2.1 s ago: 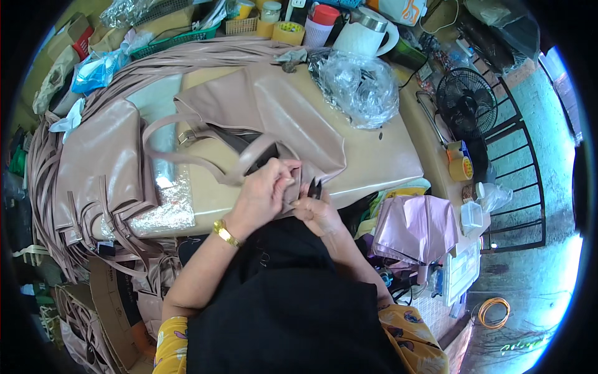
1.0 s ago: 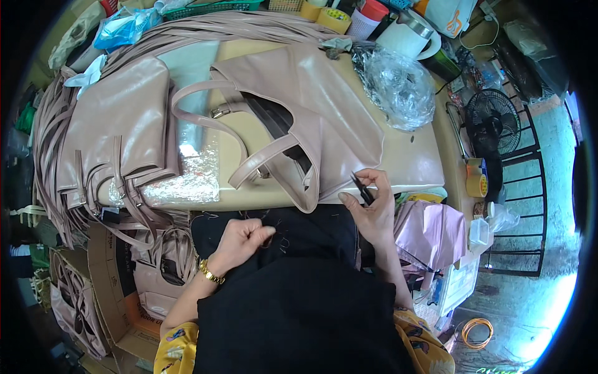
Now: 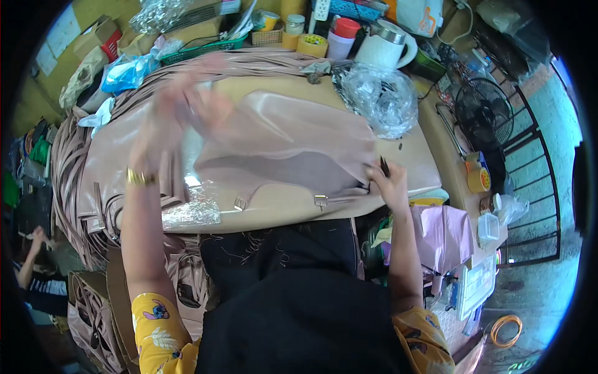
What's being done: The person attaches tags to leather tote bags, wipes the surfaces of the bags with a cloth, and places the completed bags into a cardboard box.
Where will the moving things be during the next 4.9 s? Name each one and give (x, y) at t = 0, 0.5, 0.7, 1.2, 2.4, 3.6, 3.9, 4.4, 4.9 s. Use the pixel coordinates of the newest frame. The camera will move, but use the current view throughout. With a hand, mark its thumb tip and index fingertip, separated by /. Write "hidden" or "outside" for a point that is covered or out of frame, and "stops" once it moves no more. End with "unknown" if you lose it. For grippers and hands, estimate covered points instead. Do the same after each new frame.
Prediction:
pink leather tote bag: (290, 142) (297, 145) (295, 143) (295, 142) (289, 144) (288, 145) (287, 145) (276, 149) (268, 148)
black thread snips: (384, 167) (390, 179) (377, 200) (366, 203) (342, 196) (365, 188) (347, 189) (301, 156) (308, 131)
left hand: (194, 116)/(217, 86) (353, 173)/(362, 162) (357, 161)/(367, 162) (341, 189)/(342, 185) (344, 184)/(347, 189) (343, 185)/(346, 185) (253, 189)/(262, 194) (263, 198)/(261, 191) (233, 172)/(241, 172)
right hand: (368, 170)/(369, 170) (376, 173)/(379, 175) (362, 193)/(378, 186) (350, 210)/(351, 199) (357, 195)/(355, 189) (362, 196)/(362, 186) (332, 190)/(339, 167) (306, 158)/(300, 148) (316, 135)/(313, 129)

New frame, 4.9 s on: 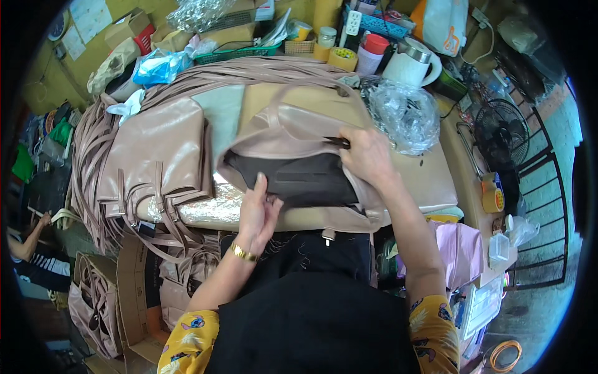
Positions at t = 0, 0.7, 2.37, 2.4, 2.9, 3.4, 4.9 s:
pink leather tote bag: (299, 154) (285, 165) (296, 160) (298, 160) (302, 159) (308, 170) (321, 173)
black thread snips: (337, 142) (325, 164) (385, 179) (384, 180) (379, 182) (366, 209) (385, 226)
left hand: (263, 174)/(270, 176) (315, 213)/(318, 189) (325, 199)/(344, 194) (325, 196)/(342, 191) (315, 195)/(330, 194) (350, 236)/(356, 230) (368, 224)/(370, 206)
right hand: (345, 146)/(343, 140) (332, 165)/(330, 159) (369, 182)/(372, 182) (369, 182)/(372, 182) (367, 183)/(364, 180) (358, 201)/(358, 202) (377, 217)/(382, 214)

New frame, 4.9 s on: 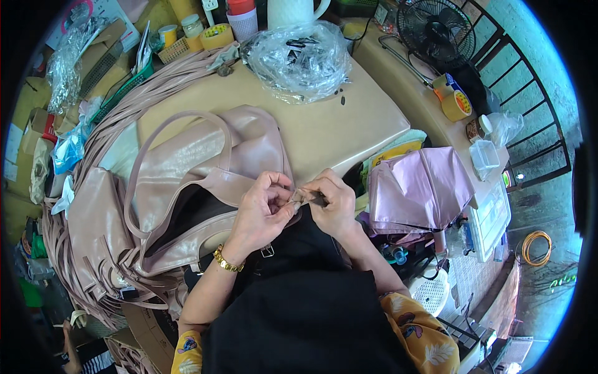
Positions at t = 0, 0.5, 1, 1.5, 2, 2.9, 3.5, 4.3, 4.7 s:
black thread snips: (317, 198) (309, 191) (305, 191) (309, 200) (318, 191) (312, 193) (299, 185) (299, 185) (310, 176)
left hand: (295, 205)/(288, 184) (284, 186)/(283, 190) (285, 189)/(280, 193) (291, 196)/(278, 191) (288, 191)/(272, 186) (296, 202)/(289, 190) (280, 188)/(284, 180) stops
right hand: (303, 191)/(307, 187) (308, 197)/(315, 184) (303, 193)/(313, 184) (302, 197)/(304, 182) (310, 196)/(317, 183) (297, 191)/(305, 191) (297, 190)/(299, 176) (298, 188)/(298, 178) (302, 180)/(306, 171)

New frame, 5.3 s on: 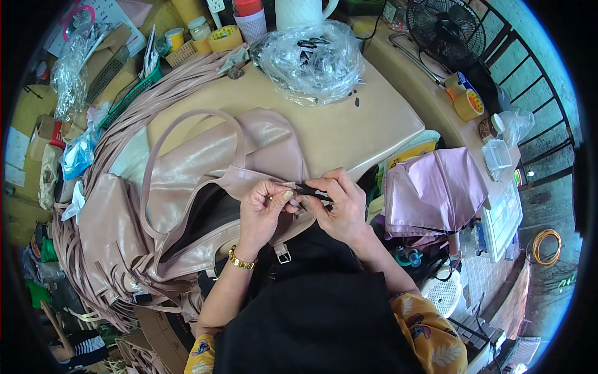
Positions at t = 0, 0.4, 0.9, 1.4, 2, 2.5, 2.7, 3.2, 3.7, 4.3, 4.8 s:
pink leather tote bag: (230, 178) (231, 177) (228, 175) (229, 177) (229, 179) (229, 179) (228, 180) (236, 206) (214, 190) (197, 160) (217, 157)
black thread snips: (308, 192) (312, 191) (314, 199) (311, 207) (312, 209) (329, 201) (331, 203) (331, 172) (290, 99) (296, 112) (296, 112)
left hand: (288, 192)/(287, 194) (296, 201)/(294, 201) (280, 201)/(280, 195) (286, 206)/(283, 203) (290, 206)/(288, 207) (290, 209)/(288, 206) (298, 218)/(295, 222) (318, 290)/(339, 267) (122, 182)/(131, 150) (190, 200)/(189, 176) (182, 245)/(161, 201)
right hand: (308, 197)/(313, 183) (311, 194)/(315, 187) (305, 203)/(308, 191) (300, 211)/(308, 200) (300, 213)/(314, 200) (307, 208)/(310, 182) (302, 206)/(304, 204) (316, 168)/(317, 163) (287, 108)/(294, 98) (264, 234)/(244, 196) (309, 128)/(312, 115)

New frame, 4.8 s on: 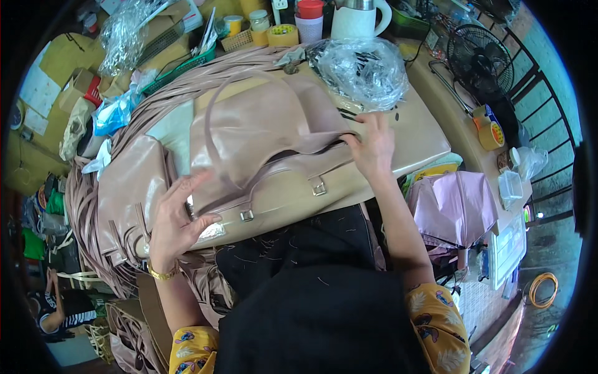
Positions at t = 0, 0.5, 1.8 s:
pink leather tote bag: (266, 140) (263, 145) (268, 158)
black thread snips: (350, 114) (350, 114) (364, 164)
left hand: (221, 214)/(211, 168) (209, 203)/(206, 198) (327, 173)/(329, 174)
right hand: (354, 130)/(359, 120) (327, 198)/(326, 187) (362, 169)/(364, 157)

